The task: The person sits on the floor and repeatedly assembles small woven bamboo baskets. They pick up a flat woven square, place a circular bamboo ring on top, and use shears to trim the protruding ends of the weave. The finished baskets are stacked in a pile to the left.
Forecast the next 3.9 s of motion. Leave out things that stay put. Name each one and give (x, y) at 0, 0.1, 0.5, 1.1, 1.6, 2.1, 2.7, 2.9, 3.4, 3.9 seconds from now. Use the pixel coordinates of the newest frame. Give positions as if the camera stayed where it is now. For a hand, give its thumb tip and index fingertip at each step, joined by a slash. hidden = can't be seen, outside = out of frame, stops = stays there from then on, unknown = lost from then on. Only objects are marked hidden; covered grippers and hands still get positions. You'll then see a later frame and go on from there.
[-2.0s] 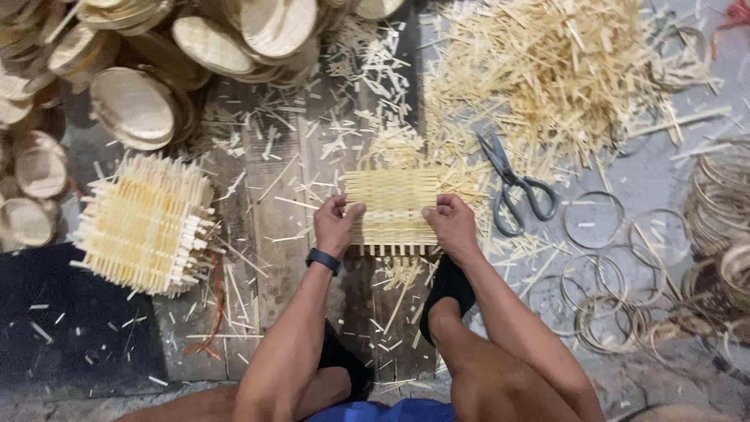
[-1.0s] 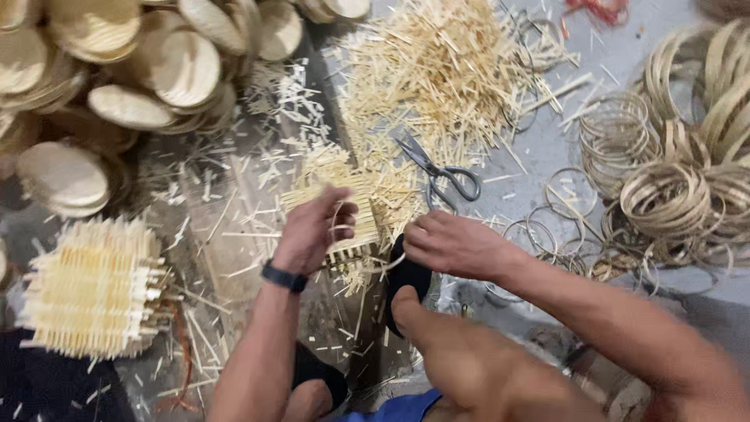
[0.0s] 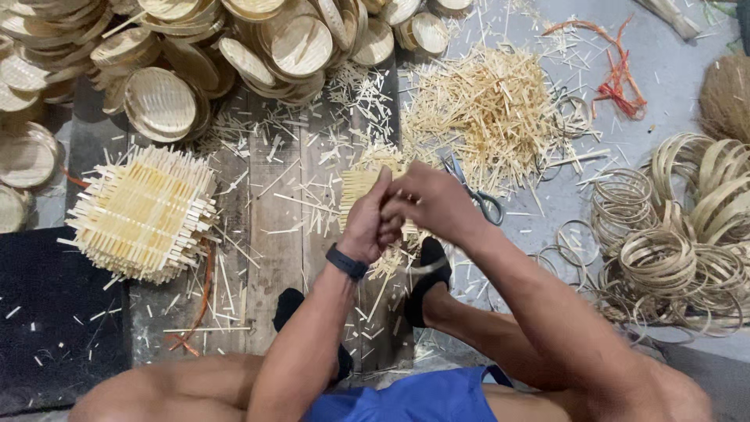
woven bamboo square: (357, 191) (357, 191) (357, 191) (357, 191) (357, 191) (357, 191) (357, 191) (357, 191) (393, 197) (384, 200)
thin bamboo ring: (420, 240) (393, 203) (401, 225) (384, 211) (386, 203) (386, 203) (386, 204) (385, 204) (391, 192) (385, 192)
left hand: (374, 170)/(387, 201) (363, 172)/(379, 183) (378, 180)/(378, 196) (352, 176)/(352, 189) (356, 206)/(351, 200) (353, 204)/(350, 203) (357, 200)/(352, 202) (358, 201)/(354, 201) (388, 181)/(388, 175) (379, 180)/(376, 182)
right hand: (392, 203)/(400, 186) (412, 177)/(412, 177) (425, 178)/(416, 204) (410, 196)/(409, 203) (408, 202)/(413, 195) (407, 201)/(411, 196) (408, 203)/(411, 200) (408, 205)/(412, 200) (381, 227)/(376, 241) (402, 188)/(406, 190)

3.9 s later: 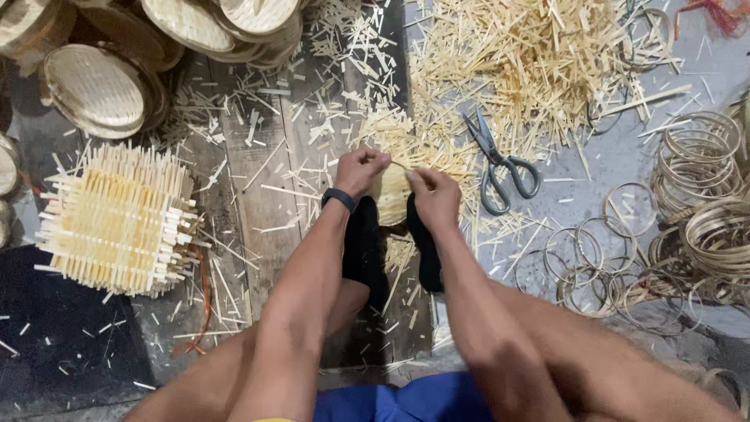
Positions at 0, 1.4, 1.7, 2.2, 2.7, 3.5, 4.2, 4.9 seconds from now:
large metal shears: (500, 164) (496, 182) (484, 228) (448, 205) (458, 191) (452, 191) stops
round wooden mold with block handle: hidden (393, 192) (388, 178) (389, 186) (390, 189) (392, 193) stops
left hand: (387, 159)/(384, 160) (393, 204)/(407, 179) (390, 193)/(392, 163) (403, 198)/(380, 177) (398, 203)/(392, 178) (409, 208)/(399, 180) (391, 212)/(387, 180) (391, 210)/(383, 178)
right hand: (415, 174)/(419, 174) (499, 211)/(513, 192) (482, 249)/(501, 239) (456, 220)/(473, 210) (468, 196)/(483, 189) (460, 204)/(476, 193) (459, 205)/(481, 186) (461, 197)/(478, 194)

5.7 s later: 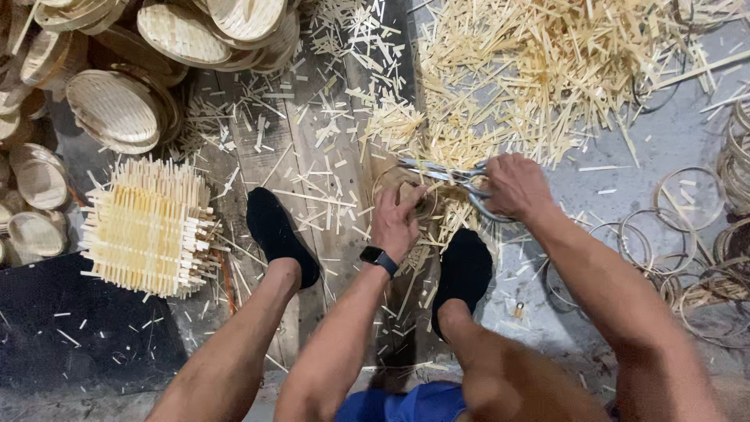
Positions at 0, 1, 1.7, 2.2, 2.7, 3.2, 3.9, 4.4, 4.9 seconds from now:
thin bamboo ring: hidden hidden (420, 206) (415, 204) (422, 211) (393, 172) hidden hidden hidden
large metal shears: (461, 178) (530, 149) (546, 156) stops
round wooden mold with block handle: (401, 195) (408, 202) (420, 206) (418, 205) (431, 211) (464, 211) (420, 220) (412, 203) (410, 201)
left hand: (408, 212)/(424, 186) (389, 180)/(379, 173) (400, 187)/(391, 182) (396, 216)/(400, 220) (421, 198)/(417, 184) (377, 134)/(377, 144) (401, 204)/(395, 197) (221, 244)/(183, 230) (160, 225)/(164, 228)
right hand: (479, 193)/(502, 178) (517, 184)/(549, 159) (446, 189)/(448, 191) (437, 213)/(442, 216) (430, 216)/(439, 212) (486, 212)/(481, 220) (430, 214)/(431, 212) (436, 214)/(429, 218) (453, 206)/(444, 215)

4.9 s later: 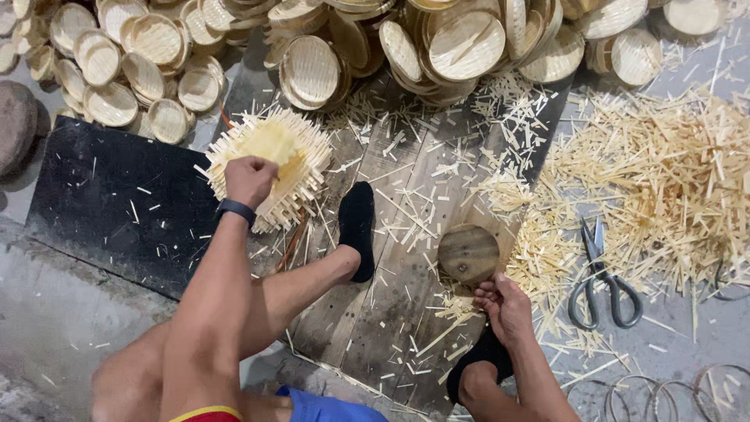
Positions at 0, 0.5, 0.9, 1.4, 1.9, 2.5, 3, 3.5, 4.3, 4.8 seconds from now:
woven bamboo square: (267, 150) (480, 256) (465, 252) (464, 245) stops
thin bamboo ring: hidden hidden hidden hidden hidden (617, 282) (517, 349) (496, 336) (468, 273) (464, 268)
left hand: (275, 163)/(273, 166) (470, 302)/(480, 288) (434, 246)/(428, 239) (424, 235)/(409, 218) (384, 198)/(373, 184) (561, 262)/(581, 261) (492, 222)/(498, 290) (463, 218)/(463, 274) (459, 213)/(454, 232) (447, 205)/(435, 224)
right hand: (504, 276)/(491, 280) (501, 272)/(497, 266) (485, 268)/(492, 272) (603, 298)/(612, 297) (719, 409)/(720, 412) (650, 314)/(697, 287) (502, 308)/(508, 292) (480, 284)/(481, 273) (520, 233)/(518, 267) (516, 231)/(507, 259)

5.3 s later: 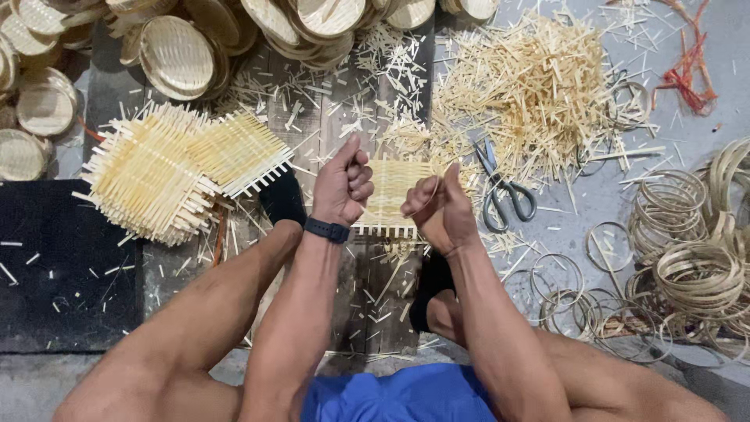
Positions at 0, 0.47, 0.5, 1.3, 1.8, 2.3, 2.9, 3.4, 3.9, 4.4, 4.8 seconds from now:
left hand: (355, 137)/(358, 159) (355, 139)/(360, 162) (358, 141)/(364, 163) (362, 159)/(364, 163) (370, 189)/(366, 185) (371, 189)/(367, 187) (367, 198)/(362, 194) (381, 172)/(386, 167) (399, 170)/(396, 174) (402, 175)/(399, 172) (400, 203)/(410, 198)
right hand: (452, 169)/(430, 193) (448, 166)/(421, 191) (451, 163)/(422, 186) (424, 185)/(425, 179) (424, 195)/(429, 191) (425, 193)/(430, 190) (420, 199)/(425, 197) (405, 208)/(404, 229) (396, 221)/(397, 235) (418, 189)/(419, 193) (501, 195)/(510, 188)

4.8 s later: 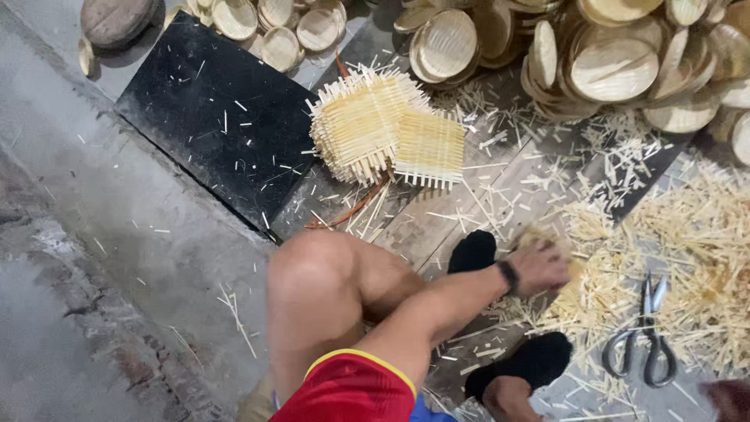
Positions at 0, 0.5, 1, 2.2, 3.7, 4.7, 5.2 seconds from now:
large metal shears: (643, 332) (624, 346) (579, 381) (576, 380) (557, 327) (547, 309) (545, 309)
round wooden mold with block handle: (541, 253) (525, 284) (544, 284) (565, 285) stops
left hand: (549, 280)/(563, 283) (536, 303)/(550, 284) (542, 300)/(572, 283) (554, 301)/(576, 282) (558, 303)/(569, 268) (558, 302)/(579, 294) (543, 293)/(575, 287)
right hand: (670, 354)/(685, 355) (620, 359)/(649, 373) (588, 391)/(601, 396) (605, 367)/(605, 391) (596, 345)/(629, 351) (590, 331)/(626, 333) (601, 331)/(617, 338)

